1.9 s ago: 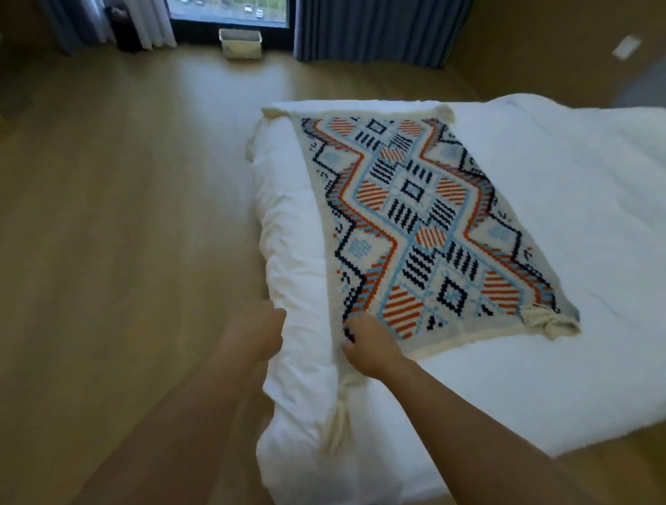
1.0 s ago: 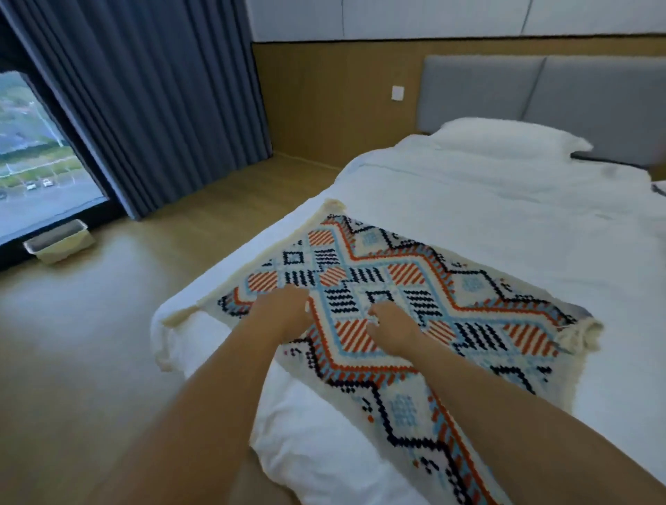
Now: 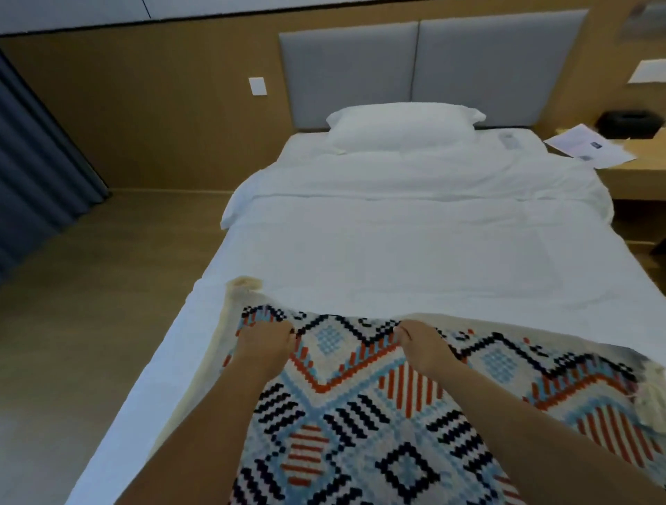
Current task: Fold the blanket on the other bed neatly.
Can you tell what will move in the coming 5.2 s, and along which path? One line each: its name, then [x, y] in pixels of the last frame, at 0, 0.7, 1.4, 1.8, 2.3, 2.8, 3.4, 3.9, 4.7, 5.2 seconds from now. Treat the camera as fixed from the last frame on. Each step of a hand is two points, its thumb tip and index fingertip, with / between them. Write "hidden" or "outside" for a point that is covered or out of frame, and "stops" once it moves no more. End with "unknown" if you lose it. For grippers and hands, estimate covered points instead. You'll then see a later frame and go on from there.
patterned knit blanket with tassels: [408, 458] [373, 398] [346, 373] [351, 400] [405, 456] [443, 480] outside outside [313, 500] [264, 483]
left hand: [291, 327]/[285, 337] [321, 335]/[321, 329] [322, 313]/[309, 297] [322, 324]/[309, 306] [408, 476]/[389, 435] outside outside outside [227, 440]/[218, 464] [157, 467]/[152, 481]
right hand: [398, 324]/[402, 345] [377, 334]/[377, 332] [364, 319]/[373, 301] [367, 328]/[380, 309] [407, 463]/[416, 429] outside outside outside outside outside

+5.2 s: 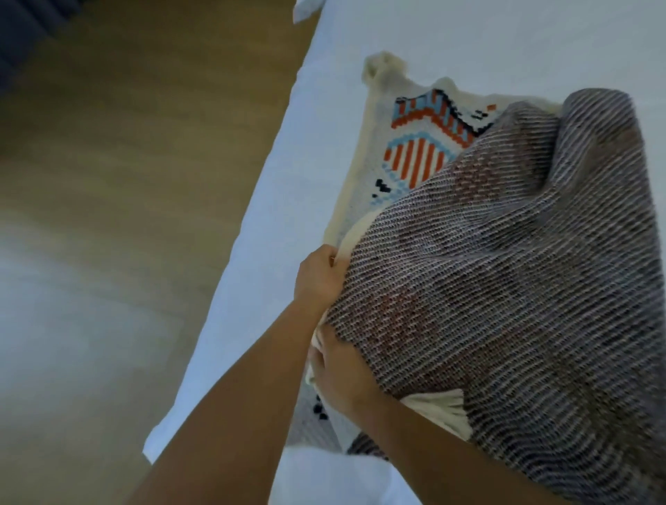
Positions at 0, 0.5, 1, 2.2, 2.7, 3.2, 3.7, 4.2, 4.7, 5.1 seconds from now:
patterned knit blanket with tassels: [489, 276] [500, 308] [470, 341] [475, 287] [480, 232] [498, 224] [489, 218] [477, 180] [457, 165] [457, 170]
left hand: [345, 253]/[341, 267] [319, 351]/[306, 356] [270, 372]/[264, 392] [368, 198]/[361, 212] [476, 122]/[479, 128] [522, 148]/[531, 136] [519, 125]/[524, 124] [459, 88]/[449, 86] [372, 70]/[361, 66] [371, 76]/[387, 72]
right hand: [313, 344]/[313, 325] [332, 404]/[350, 390] [253, 452]/[263, 449] [357, 241]/[356, 249] [428, 163]/[441, 171] [486, 189]/[479, 196] [447, 169]/[472, 182] [444, 157]/[438, 141] [364, 130]/[380, 130] [369, 158]/[395, 142]

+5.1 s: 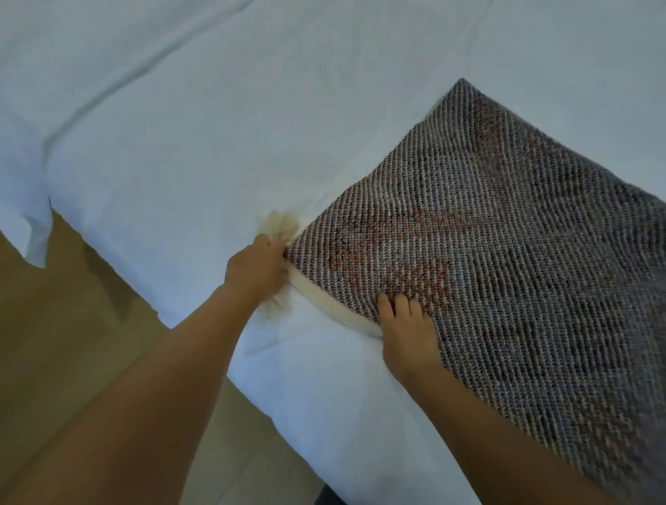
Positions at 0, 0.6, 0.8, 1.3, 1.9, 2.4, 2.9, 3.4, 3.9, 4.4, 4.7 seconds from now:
patterned knit blanket with tassels: [499, 271] [531, 294] [562, 309] [564, 310] [651, 349] [622, 316] [525, 245] [454, 218] [449, 222] [443, 225] [448, 213]
left hand: [282, 264]/[282, 239] [312, 280]/[326, 231] [419, 339]/[434, 287] outside outside outside [519, 154]/[518, 165] [413, 137]/[404, 148] [359, 210]/[348, 211] [303, 261]/[297, 238] [365, 220]/[359, 179]
right hand: [389, 329]/[384, 288] [371, 377]/[383, 327] [437, 382]/[443, 353] outside outside outside [427, 240]/[438, 246] [330, 197]/[339, 209] [305, 261]/[324, 258] [282, 293]/[296, 287] [396, 250]/[397, 251]

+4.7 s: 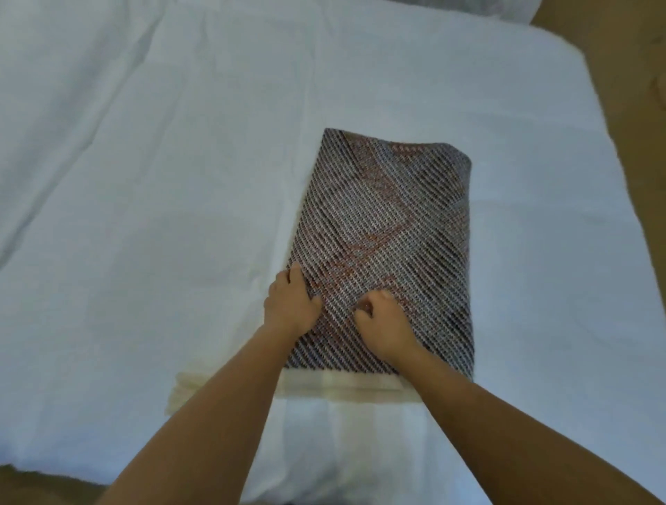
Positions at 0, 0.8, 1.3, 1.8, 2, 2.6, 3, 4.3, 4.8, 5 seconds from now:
patterned knit blanket with tassels: [380, 255] [382, 234] [379, 220] [380, 233] [383, 238] [388, 300] [373, 330] [370, 312] [371, 318] [371, 320]
left hand: [319, 292]/[293, 259] [370, 158]/[368, 127] [355, 137]/[329, 138] [347, 164]/[332, 155] [343, 158]/[325, 154] [292, 287]/[286, 274] [270, 378]/[276, 357] [358, 316]/[355, 285] [328, 311]/[291, 279] [302, 269]/[279, 270]
right hand: [358, 306]/[358, 304] [440, 164]/[444, 155] [437, 152]/[462, 155] [444, 166]/[454, 160] [457, 170]/[467, 165] [497, 306]/[501, 304] [467, 414]/[462, 388] [359, 310]/[367, 282] [424, 338]/[433, 320] [456, 287]/[470, 293]

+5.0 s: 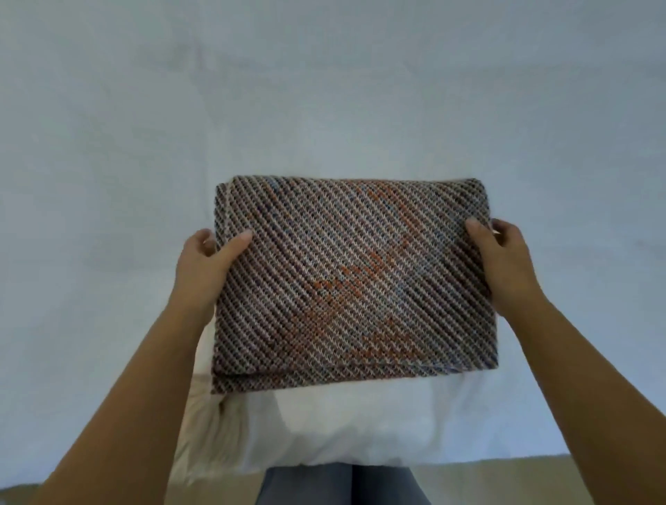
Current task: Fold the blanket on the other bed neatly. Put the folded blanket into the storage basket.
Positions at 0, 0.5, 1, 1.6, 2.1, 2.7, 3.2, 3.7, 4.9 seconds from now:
patterned knit blanket with tassels: [354, 279] [359, 285] [536, 428] outside outside outside outside outside outside
left hand: [248, 231]/[224, 230] [288, 218]/[274, 203] [479, 321]/[468, 298] outside unknown
right hand: [465, 219]/[481, 218] [440, 211]/[463, 209] outside unknown

